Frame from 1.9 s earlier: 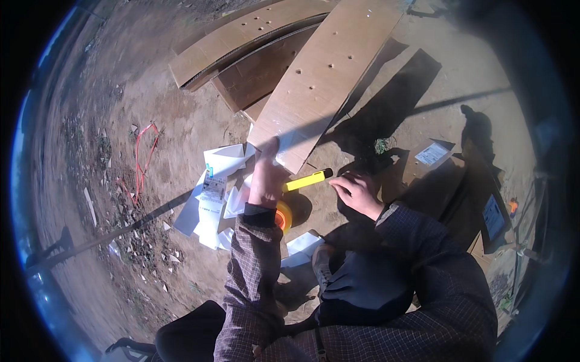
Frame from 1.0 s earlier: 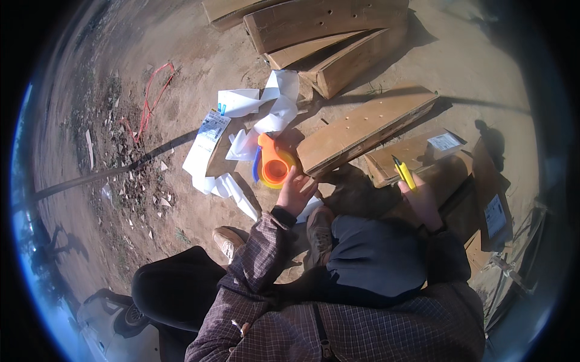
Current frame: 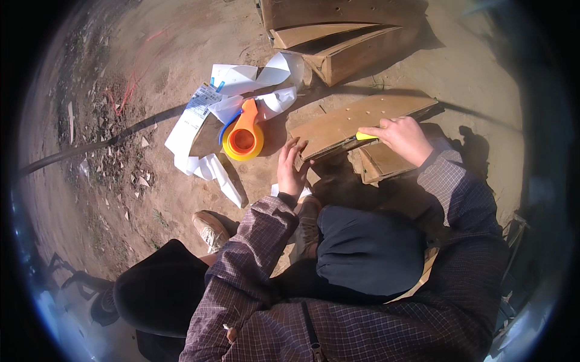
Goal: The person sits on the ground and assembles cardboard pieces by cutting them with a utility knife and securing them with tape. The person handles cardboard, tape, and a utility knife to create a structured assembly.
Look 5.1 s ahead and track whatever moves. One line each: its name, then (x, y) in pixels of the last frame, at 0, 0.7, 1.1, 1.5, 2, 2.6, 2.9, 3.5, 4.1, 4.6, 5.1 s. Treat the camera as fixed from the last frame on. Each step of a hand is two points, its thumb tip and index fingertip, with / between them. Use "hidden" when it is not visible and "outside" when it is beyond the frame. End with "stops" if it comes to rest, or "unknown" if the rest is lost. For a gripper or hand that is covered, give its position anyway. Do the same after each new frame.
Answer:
long perforated cardboard box: (364, 122) (391, 123) (394, 135) (365, 133) (358, 130) stops
yellow utility knife: (366, 136) (346, 159) (334, 170) (319, 192) (333, 193) stops
strip of white packets with blue marks: (258, 80) (258, 80) (258, 80) (258, 80) (252, 78) (223, 36) (211, 44) (244, 43) (305, 62) (284, 79) (291, 73)
left hand: (311, 162)/(305, 143) (325, 148)/(319, 136) (306, 152)/(323, 143) (301, 171)/(309, 163) (239, 86)/(227, 88) (183, 18)/(194, 15) (124, 17)/(138, 14) (133, 31)/(142, 21) (299, 83)/(301, 73) (272, 79)/(279, 85) (281, 87)/(290, 95)
right hand: (383, 137)/(364, 128) (358, 159)/(346, 142) (346, 166)/(337, 155) (325, 201)/(324, 189) (279, 89)/(277, 80) (260, 99)/(261, 58) (276, 88)/(278, 67) (295, 62)/(291, 51) (334, 37)/(334, 30) (294, 99)/(299, 70) (299, 118)/(295, 112)

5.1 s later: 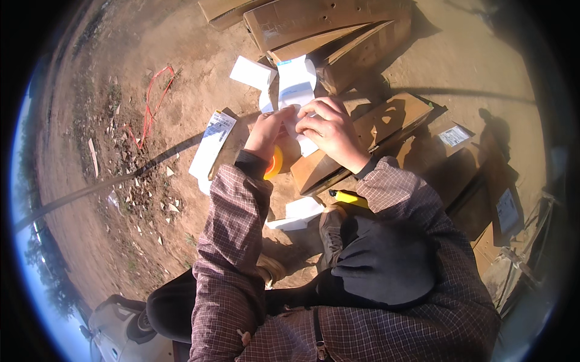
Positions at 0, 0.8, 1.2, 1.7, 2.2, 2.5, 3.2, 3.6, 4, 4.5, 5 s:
strip of white packets with blue marks: (292, 91) (292, 105) stops
single small white packet: (307, 144) (371, 194) (371, 192) (354, 169) (350, 168) (348, 163) hidden hidden hidden hidden hidden
left hand: (286, 106)/(296, 111) (330, 173)/(332, 165) (321, 177)/(336, 161) (329, 175)/(344, 157) (334, 178)/(348, 158) (327, 182)/(342, 156) (329, 178)/(343, 156) (324, 179)/(345, 162) (329, 181)/(343, 170) (340, 174)/(333, 152) (289, 175)/(286, 184)
right hand: (307, 133)/(302, 128) (358, 176)/(356, 162) (359, 168)/(357, 163) (370, 155)/(355, 160) (353, 169)/(345, 169) (361, 173)/(352, 156) (351, 164)/(349, 168) (357, 164)/(355, 162) (350, 176)/(349, 176) (355, 212)/(347, 199) (347, 175)/(342, 169)

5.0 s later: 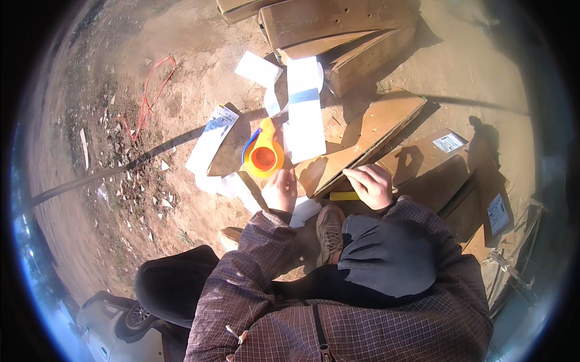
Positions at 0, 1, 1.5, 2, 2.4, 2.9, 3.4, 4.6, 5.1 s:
orange and blue tape dispenser: (264, 153) (264, 153) (264, 153) (264, 153) (264, 153) (264, 153) (264, 153) (262, 160) (246, 168)
strip of white packets with blue marks: (301, 100) (314, 125) (297, 108) (290, 99) (254, 69) (269, 94) (236, 45) (282, 97) (282, 97)
left hand: (293, 172)/(289, 181) (254, 77)/(252, 70) (273, 92)/(282, 72) (265, 50)/(281, 33) (214, 24)/(232, 15) (289, 87)/(271, 57) outside (149, 19)/(158, 6) (316, 205)/(316, 192)
right hand: (351, 175)/(348, 169) (331, 145)/(335, 127) (296, 76)/(288, 86) (300, 63)/(292, 66) (293, 93)/(286, 85) (289, 79)/(279, 62) (280, 38)/(293, 50) (245, 147)/(236, 133) (249, 182)/(247, 175)

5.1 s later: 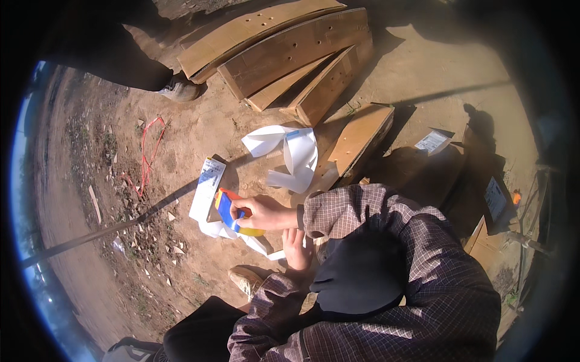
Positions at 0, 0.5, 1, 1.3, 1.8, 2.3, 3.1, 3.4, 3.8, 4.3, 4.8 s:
long perforated cardboard box: (353, 154) (333, 171) (330, 174) (333, 164) (347, 157) (347, 157) (340, 161) (341, 159) (335, 148) (332, 166) (342, 171)
orange and blue tape dispenser: (236, 213) (367, 144) (328, 165) (361, 181) (388, 188) (359, 190) (360, 203) (355, 200) (356, 209) (309, 180) (367, 213)
left hand: (306, 235)/(303, 223) (308, 172)/(309, 157) (331, 195)/(314, 181) (333, 195)/(317, 182) (334, 175)/(335, 179) (330, 161)/(335, 164) (325, 194)/(323, 176) (336, 182)/(324, 164) (316, 155)/(303, 155) (321, 214)/(298, 198) (325, 213)/(301, 200)
right hand: (238, 225)/(236, 219) (373, 133)/(358, 128) (305, 164)/(315, 152) (338, 189)/(348, 181) (402, 188)/(393, 182) (364, 217)/(360, 188) (360, 222)/(362, 200) (355, 212)/(354, 192) (353, 220)/(352, 200) (314, 193)/(314, 175) (359, 220)/(359, 199)

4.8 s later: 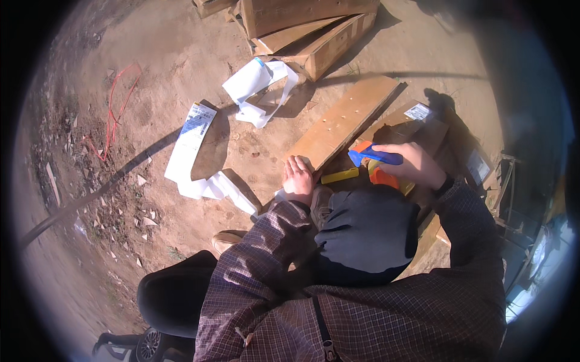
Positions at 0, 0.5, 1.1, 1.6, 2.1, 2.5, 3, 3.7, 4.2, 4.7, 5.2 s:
long perforated cardboard box: (343, 127) (342, 130) (356, 121) (350, 105) (347, 137) (340, 138) (340, 138) (340, 138) (333, 147) (345, 141) (441, 151)
orange and blue tape dispenser: (379, 165) (317, 141) (350, 177) (330, 163) (343, 113) (278, 136) (300, 132) stops
strip of shipping labels on white backing: (188, 147) (188, 147) (188, 147) (188, 147) (188, 147) (192, 138) (215, 137) (212, 122) stops
printed shipping label: hidden hidden hidden hidden hidden (197, 123) (240, 142) (346, 74) (357, 118) (367, 119) (402, 119)
left hand: (318, 170)/(294, 156) (324, 167)/(301, 151) (341, 153)/(313, 133) (317, 112)/(298, 115) (317, 173)/(331, 150) (195, 154)/(190, 155) (246, 153)/(246, 149) (214, 198)/(195, 193) (274, 192)/(267, 192) (281, 180)/(279, 182) (335, 131)/(331, 125)
right hand: (379, 169)/(374, 150) (303, 136)/(308, 125) (343, 193)/(344, 166) (330, 180)/(329, 163) (352, 138)/(345, 128) (296, 155)/(295, 153) (262, 140)/(253, 129) (371, 81)/(364, 79) (340, 141)/(334, 133) (383, 102)/(395, 98) (441, 127)/(445, 115)

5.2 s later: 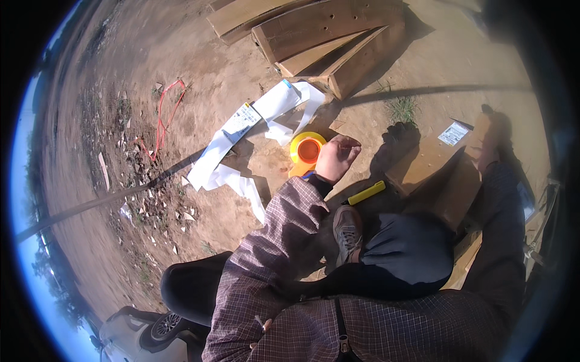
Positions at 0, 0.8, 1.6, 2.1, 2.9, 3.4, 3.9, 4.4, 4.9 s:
long perforated cardboard box: (471, 172) (462, 151) stops
yellow utility knife: (365, 193) (365, 193) (365, 193) (365, 193) (356, 197) (426, 91) (374, 129) (285, 175) (305, 167)
orange and blue tape dispenser: (307, 152) (279, 172) (239, 76) stops
strip of white packets with blue marks: (288, 106) (288, 106) (273, 109) (278, 114) stops
strip of shipping labels on white backing: (219, 148) (189, 161) (150, 169) (176, 178) stops
printed shipping label: (427, 137) (480, 139) stops
long perforated cardboard box: (364, 60) (364, 60) (364, 60) (358, 69) (346, 128) (347, 135) (282, 173) (266, 174) (270, 172)
left hand: (351, 151)/(348, 145) (151, 148)/(155, 149) (126, 194)/(106, 192) (258, 159)/(252, 145) (308, 176)/(288, 154) (315, 195)/(300, 168) (211, 214)/(206, 195) (256, 184)/(256, 180) (256, 184)/(257, 180)
right hand: (475, 144)/(479, 131) (301, 184)/(292, 179) (284, 88)/(280, 82) (357, 102)/(347, 91) (366, 195)/(358, 188) (422, 83)/(417, 87) (366, 129)/(365, 127) (296, 174)/(281, 166) (317, 168)/(303, 162)

